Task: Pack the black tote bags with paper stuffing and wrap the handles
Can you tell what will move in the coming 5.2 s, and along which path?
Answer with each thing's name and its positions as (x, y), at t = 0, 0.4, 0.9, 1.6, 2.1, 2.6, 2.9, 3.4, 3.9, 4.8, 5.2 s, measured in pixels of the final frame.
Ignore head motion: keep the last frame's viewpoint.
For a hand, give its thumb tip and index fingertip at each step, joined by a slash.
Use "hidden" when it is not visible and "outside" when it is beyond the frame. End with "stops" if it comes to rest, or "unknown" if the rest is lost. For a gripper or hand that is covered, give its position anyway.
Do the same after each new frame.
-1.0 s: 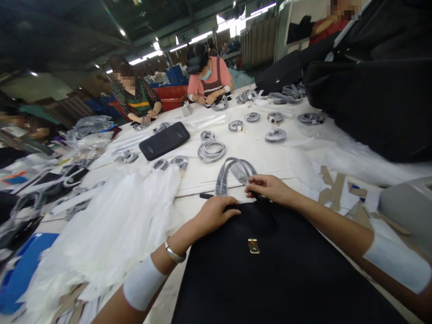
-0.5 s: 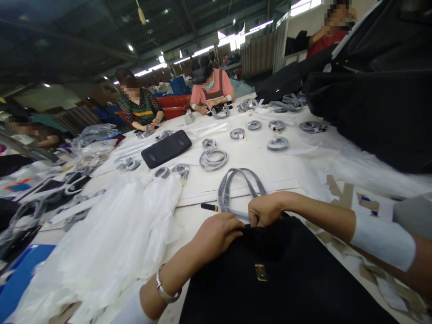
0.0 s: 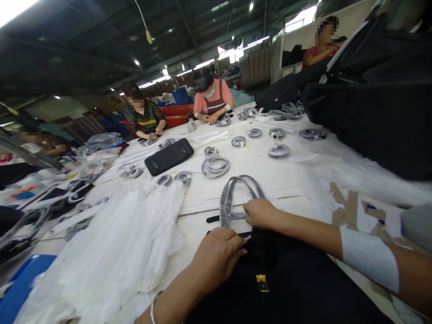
black tote bag: (280, 279) (279, 280) (276, 281) (274, 283) (273, 280) (280, 277) (278, 286) outside (289, 321) outside outside
left hand: (244, 251)/(245, 249) (247, 255)/(247, 254) (250, 268)/(252, 268) (251, 271)/(246, 266) (249, 268)/(246, 271) (248, 253)/(259, 244) (245, 253)/(256, 247) (230, 214)/(233, 205) (234, 205)/(237, 202) (281, 306)/(285, 297) outside/(295, 314)
right hand: (246, 219)/(247, 216) (250, 210)/(247, 210) (248, 220)/(252, 223) (268, 246)/(261, 247) (261, 245)/(268, 248) (241, 207)/(246, 208) (239, 210)/(244, 211) (244, 234)/(239, 231) (247, 235)/(240, 226) outside outside

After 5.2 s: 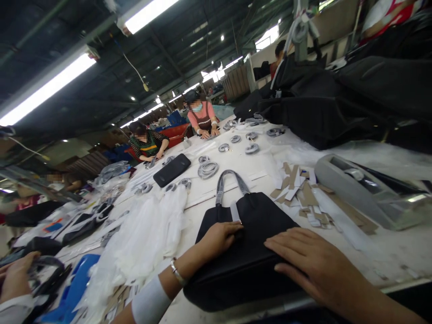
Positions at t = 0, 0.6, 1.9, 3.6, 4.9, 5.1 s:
black tote bag: (243, 250) (246, 244) (244, 254) (248, 236) (244, 256) (239, 263)
left hand: (237, 236)/(249, 228) (237, 233)/(246, 226) (232, 238)/(247, 228) (217, 283)/(207, 264) (240, 310)/(249, 285) (208, 295)/(199, 266)
right hand: (279, 261)/(264, 245) (285, 258)/(267, 246) (283, 260)/(267, 245) (266, 253)/(258, 241) (242, 246)/(240, 249) (256, 260)/(248, 263)

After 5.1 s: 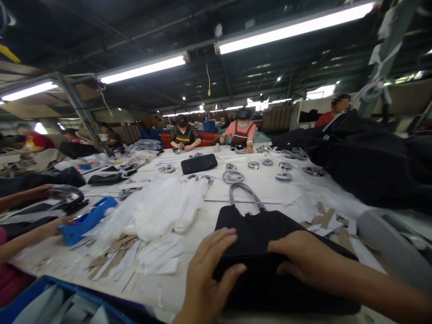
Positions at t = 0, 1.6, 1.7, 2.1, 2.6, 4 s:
black tote bag: (273, 257) (268, 251) (266, 252) (250, 237) (248, 238) (273, 257)
translucent white wrapping strip: hidden hidden hidden hidden (193, 205) (277, 173)
left hand: (243, 265)/(237, 238) (269, 273)/(265, 247) (268, 272)/(265, 246) (266, 272)/(261, 248) (266, 274)/(263, 253) (265, 259)/(251, 237)
right hand: (285, 266)/(275, 265) (287, 226)/(280, 222) (266, 222)/(261, 218) (190, 224)/(188, 221) (191, 206)/(193, 209) (278, 176)/(271, 171)

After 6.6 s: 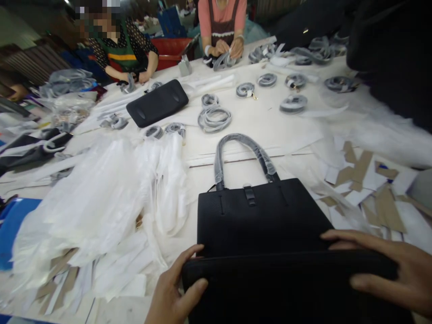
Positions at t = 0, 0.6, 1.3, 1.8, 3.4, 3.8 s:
black tote bag: (273, 252) (276, 273) (277, 279) (277, 279) (277, 273) (274, 264)
left hand: (203, 278)/(200, 248) (204, 261)/(197, 244) (196, 291)/(188, 262) (198, 290)/(180, 254) (276, 286)/(281, 258) (281, 276)/(264, 238)

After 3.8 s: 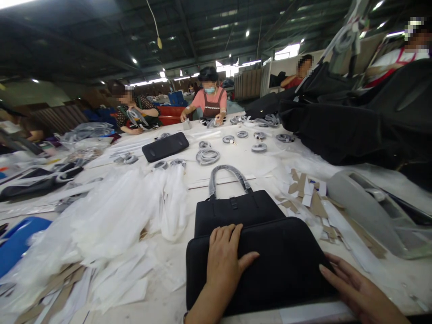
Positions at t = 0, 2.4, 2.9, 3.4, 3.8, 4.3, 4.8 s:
black tote bag: (253, 249) (269, 241) (267, 244) (268, 248) (266, 244) (264, 240) (263, 240)
translucent white wrapping strip: hidden hidden (204, 249) (162, 252) (163, 262) (179, 254) (186, 250)
right hand: (321, 263)/(313, 249) (240, 253)/(226, 232) (235, 253)/(226, 233) (231, 256)/(226, 233) unknown

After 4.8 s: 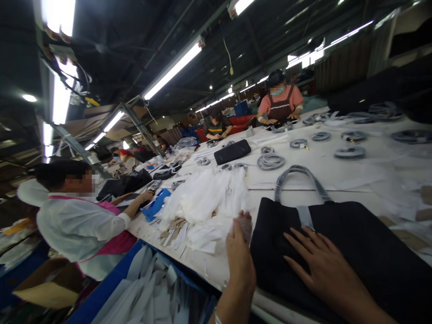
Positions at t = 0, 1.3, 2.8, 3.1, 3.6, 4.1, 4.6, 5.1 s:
black tote bag: (334, 257) (319, 256) (311, 248) (311, 245) (309, 244) (311, 252) (309, 258) (311, 260)
translucent white wrapping strip: (244, 227) (326, 255) (355, 259) (365, 261) (369, 264) (359, 262) (349, 259) (310, 248)
left hand: (237, 220)/(243, 214) (341, 272)/(340, 244) (334, 266)/(335, 243) (334, 267)/(335, 243) (336, 268)/(335, 243) (338, 270)/(337, 244) (344, 272)/(337, 243) (329, 272)/(326, 238)
right hand: (288, 257)/(284, 234) outside outside unknown

